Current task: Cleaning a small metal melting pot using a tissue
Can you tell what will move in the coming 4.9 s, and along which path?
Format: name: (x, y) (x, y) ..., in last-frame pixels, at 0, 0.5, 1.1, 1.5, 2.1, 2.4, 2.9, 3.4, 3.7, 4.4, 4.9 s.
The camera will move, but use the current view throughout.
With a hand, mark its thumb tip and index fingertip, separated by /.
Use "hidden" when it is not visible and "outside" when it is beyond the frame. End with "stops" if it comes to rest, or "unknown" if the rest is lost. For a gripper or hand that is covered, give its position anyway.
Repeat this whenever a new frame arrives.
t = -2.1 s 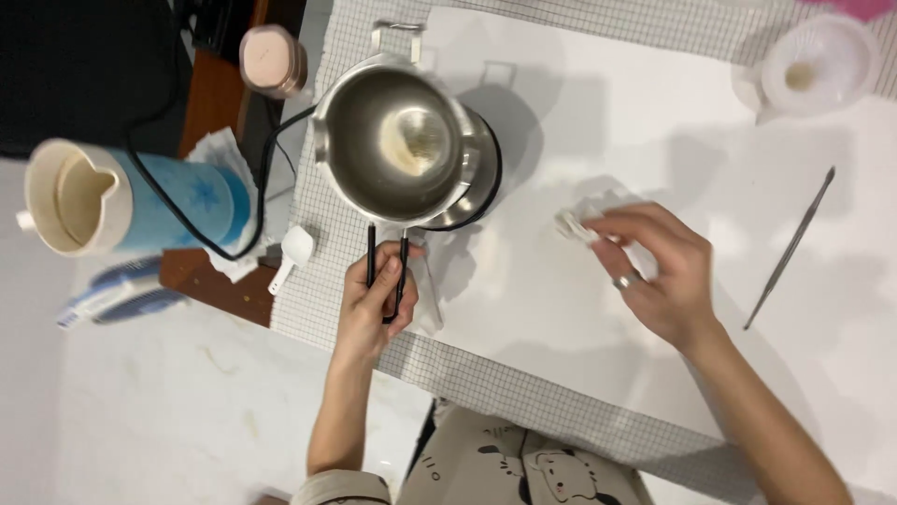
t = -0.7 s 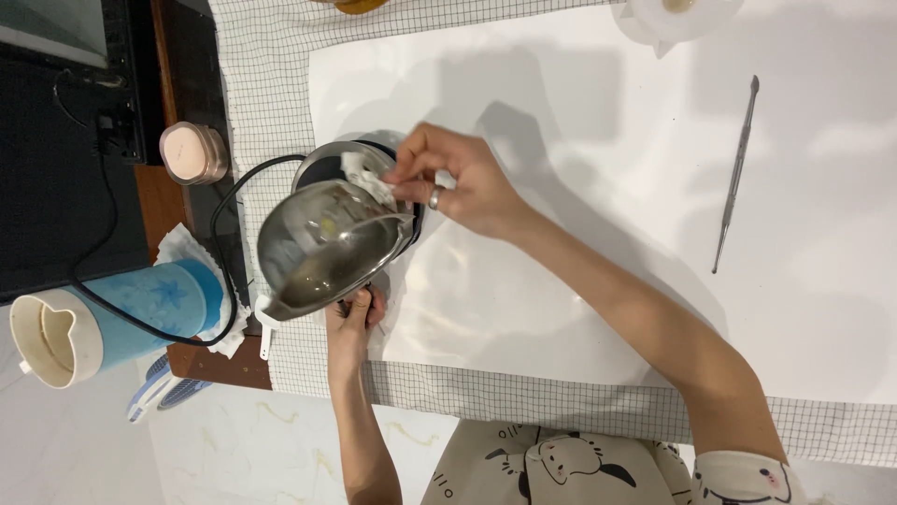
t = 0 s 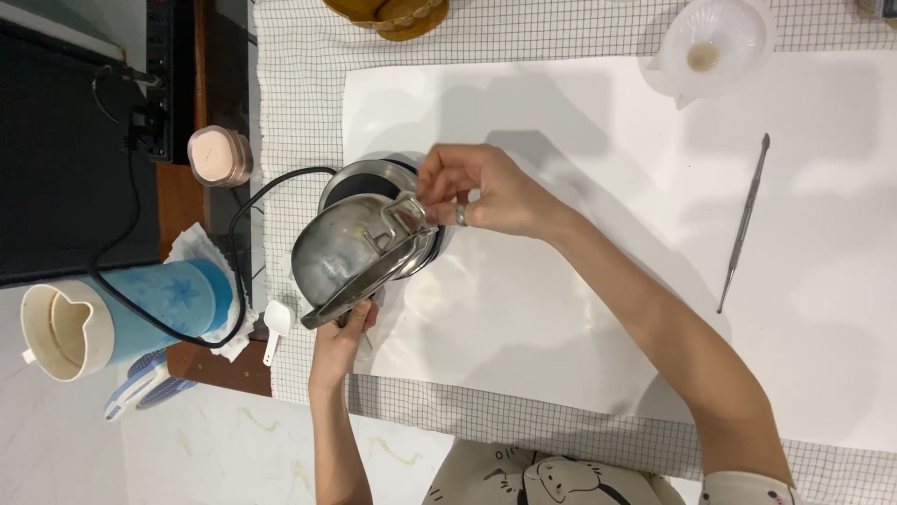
steel melting pot with black handle: (356, 257) (355, 257) (366, 252) (372, 246) (354, 242) (357, 243) (320, 257) (316, 252) (330, 236) (331, 247) (360, 247)
small crumpled white tissue: (412, 198) (418, 202) (396, 192) (410, 206) (371, 216) (387, 227) (378, 248) (416, 256) (423, 261) (406, 219) (488, 280)
left hand: (368, 290)/(379, 320) (369, 291)/(380, 321) (371, 300)/(374, 331) (315, 318)/(302, 355) (292, 308)/(230, 344) (285, 312)/(227, 351) (184, 268)/(179, 234) (251, 67)/(229, 57) (276, 58)/(261, 65) (216, 26)/(234, 66) (90, 107)/(136, 140)
right hand: (420, 214)/(419, 193) (417, 219)/(420, 189) (415, 208)/(408, 176) (415, 217)/(415, 188) (381, 228)/(379, 219) (402, 242)/(390, 240) (382, 263)/(376, 247) (427, 258)/(423, 248) (437, 273)/(438, 247) (416, 224)/(416, 213) (534, 275)/(551, 265)

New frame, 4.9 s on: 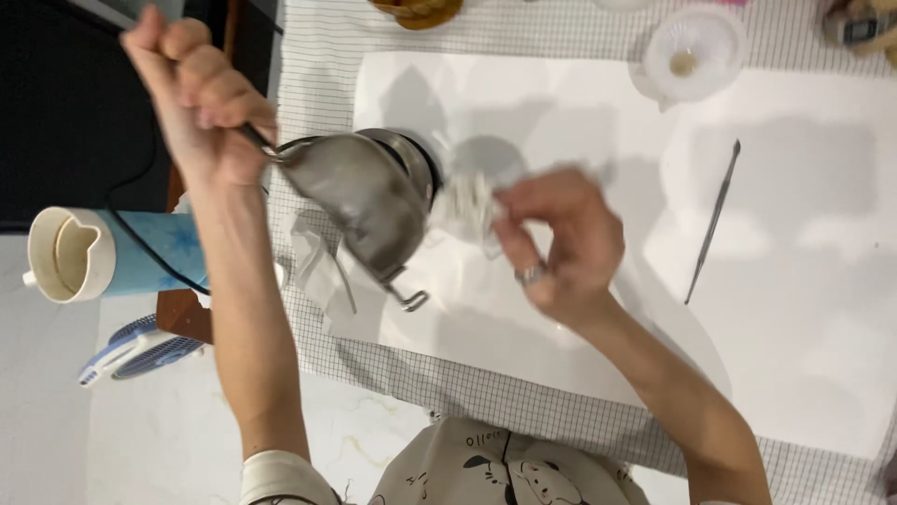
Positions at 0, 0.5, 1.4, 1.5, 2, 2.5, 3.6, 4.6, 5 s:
steel melting pot with black handle: (357, 196) (329, 163) (383, 163) (389, 141) (397, 153) (397, 160) (372, 203) (383, 199) (414, 192)
small crumpled white tissue: (468, 210) (486, 190) (492, 160) (522, 113) (478, 95) (452, 111) (444, 217) (430, 160) (477, 148)
left hand: (136, 25)/(171, 61) (70, 149)/(114, 159) (184, 161)/(197, 171) (192, 155)/(208, 142) (207, 179)/(278, 194) (262, 183)/(326, 213) (295, 195)/(326, 229) (196, 173)/(257, 223) (235, 164)/(285, 207)
right hand: (509, 210)/(525, 201) (511, 207)/(530, 205) (484, 176)/(501, 152) (505, 136)/(519, 108) (483, 108)/(487, 86) (457, 127)/(481, 122) (455, 219)/(451, 191) (430, 189)/(427, 177) (462, 177)/(476, 171)

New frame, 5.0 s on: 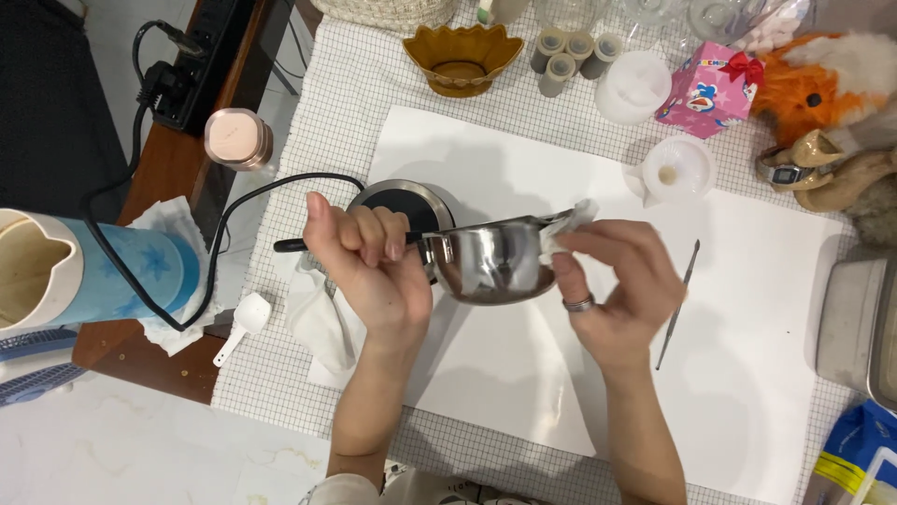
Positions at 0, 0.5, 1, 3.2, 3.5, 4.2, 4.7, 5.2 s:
steel melting pot with black handle: (491, 260) (483, 254) (482, 274) (484, 226) (502, 207) (463, 242) (470, 226) (468, 218)
small crumpled white tissue: (563, 231) (536, 263) (576, 233) (537, 207) (465, 247) (531, 267) (556, 259) (553, 257)
left hand: (311, 208)/(352, 257) (294, 197)/(334, 244) (285, 182)/(319, 222) (283, 170)/(324, 215) (317, 167)/(346, 214) (279, 213)/(290, 242) (312, 208)/(295, 199) (301, 217)/(287, 211)
right hand: (546, 255)/(558, 251) (527, 288)/(532, 279) (572, 263)/(583, 251) (532, 256)/(534, 275) (473, 289)/(457, 285) (514, 303)/(507, 315) (537, 284)/(532, 297) (528, 281)/(525, 290)

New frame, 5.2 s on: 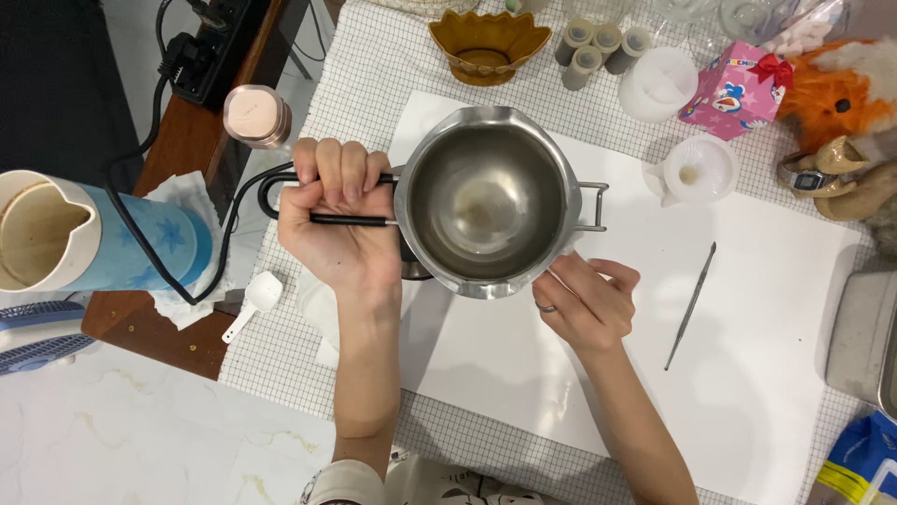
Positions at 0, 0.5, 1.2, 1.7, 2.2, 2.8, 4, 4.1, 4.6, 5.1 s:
steel melting pot with black handle: (486, 202) (468, 197) (429, 203) (424, 199) (421, 198) (425, 199) (429, 189) (429, 189) (438, 189) (443, 190)
small crumpled white tissue: (568, 248) (535, 236) (505, 228) (459, 233) (443, 229) (432, 233) (466, 211) (459, 209) (425, 245) hidden
left hand: (318, 190)/(304, 183) (235, 221)/(321, 202) (210, 239)/(338, 225) (223, 254)/(354, 248) (194, 226)/(324, 229) (211, 253)/(337, 246) (248, 235)/(381, 252) (277, 247)/(387, 265) (313, 296)/(388, 289) (345, 310)/(406, 295)
right hand: (541, 271)/(537, 280) (550, 274)/(549, 269) (514, 251)/(515, 253) (455, 265)/(449, 252) (447, 250)/(435, 241) (442, 247)/(431, 232) (487, 215)/(466, 209) (488, 222)/(459, 212) (442, 255)/(424, 244) (450, 273)/(424, 262)

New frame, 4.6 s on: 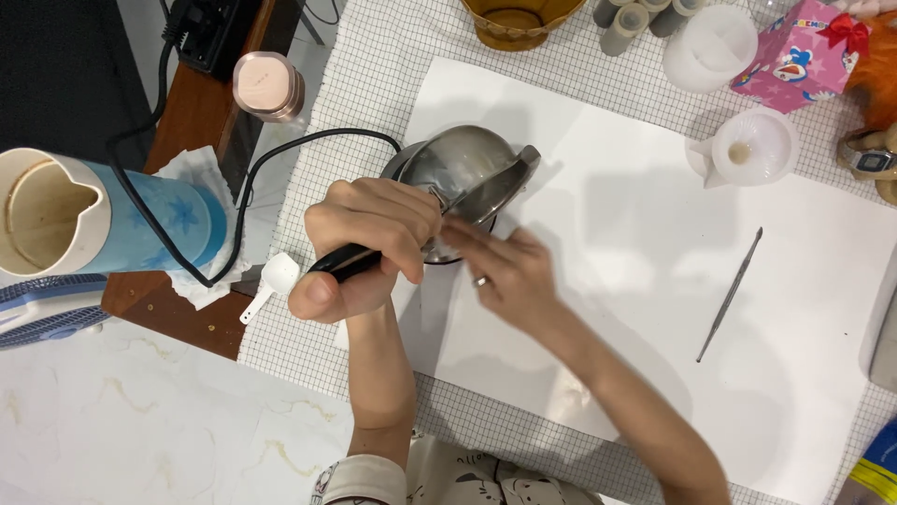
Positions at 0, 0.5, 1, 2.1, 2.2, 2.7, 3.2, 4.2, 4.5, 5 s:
steel melting pot with black handle: (467, 178) (472, 180) (479, 182) (490, 176) (489, 171) (526, 187) (561, 211) (517, 257) stops
small crumpled white tissue: (446, 233) hidden hidden (465, 225) (459, 223) (461, 230) (474, 248) (504, 240) (470, 257) (478, 235)
left hand: (328, 303)/(409, 288) (363, 318)/(428, 293) (379, 321)/(439, 298) (322, 214)/(449, 232) (331, 178)/(455, 210) (431, 127)/(493, 172) (512, 82)/(527, 154) (535, 55)/(527, 147) (522, 82)/(511, 168) (517, 81)/(505, 169)
right hand: (464, 244)/(444, 231) (471, 262)/(444, 250) (481, 265)/(453, 247) (489, 241)/(463, 234) (492, 244)/(459, 237) (496, 254)/(464, 239) (514, 262)/(474, 239) (577, 242)/(506, 227) (517, 273)/(471, 270) (496, 248)/(480, 240)

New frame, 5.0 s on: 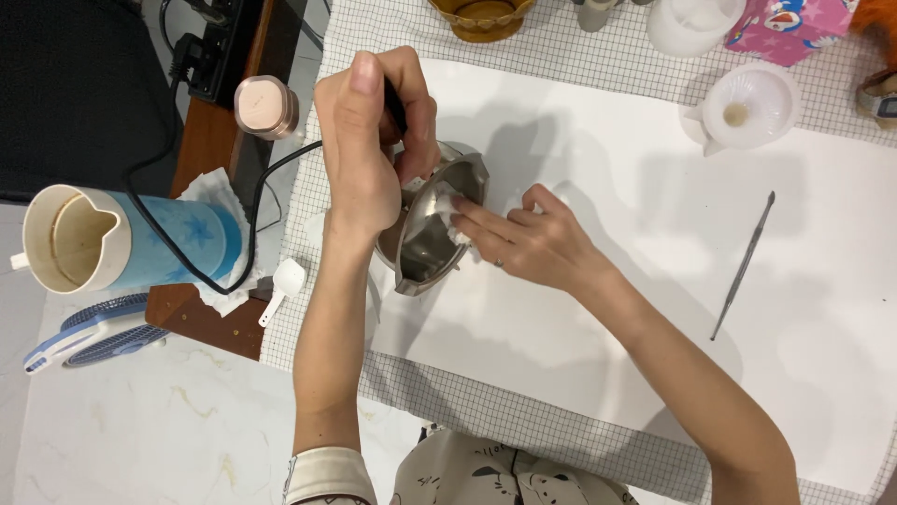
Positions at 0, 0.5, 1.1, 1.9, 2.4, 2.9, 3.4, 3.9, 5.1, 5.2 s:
steel melting pot with black handle: (430, 222) (443, 221) (442, 209) (432, 232) (425, 242) (424, 242) (423, 250) (427, 245) (426, 232) (423, 233)
small crumpled white tissue: (453, 219) (432, 247) (449, 200) (421, 219) (400, 281) (407, 266) (421, 229) (406, 248) (410, 273) (420, 265)
left hand: (372, 60)/(421, 146) (354, 80)/(406, 154) (396, 10)/(434, 85) (475, 38)/(463, 117) (502, 58)/(478, 123) (496, 59)/(473, 127) (485, 72)/(469, 137) (480, 76)/(466, 136) (468, 62)/(457, 132) (465, 61)/(454, 133)
right hand: (472, 230)/(456, 224) (458, 262)/(438, 253) (533, 211)/(454, 198) (472, 239)/(427, 224) (424, 284)/(396, 269) (441, 274)/(400, 258) (456, 245)/(427, 243) (430, 256)/(409, 258) (410, 278)/(406, 267) (421, 268)/(413, 262)

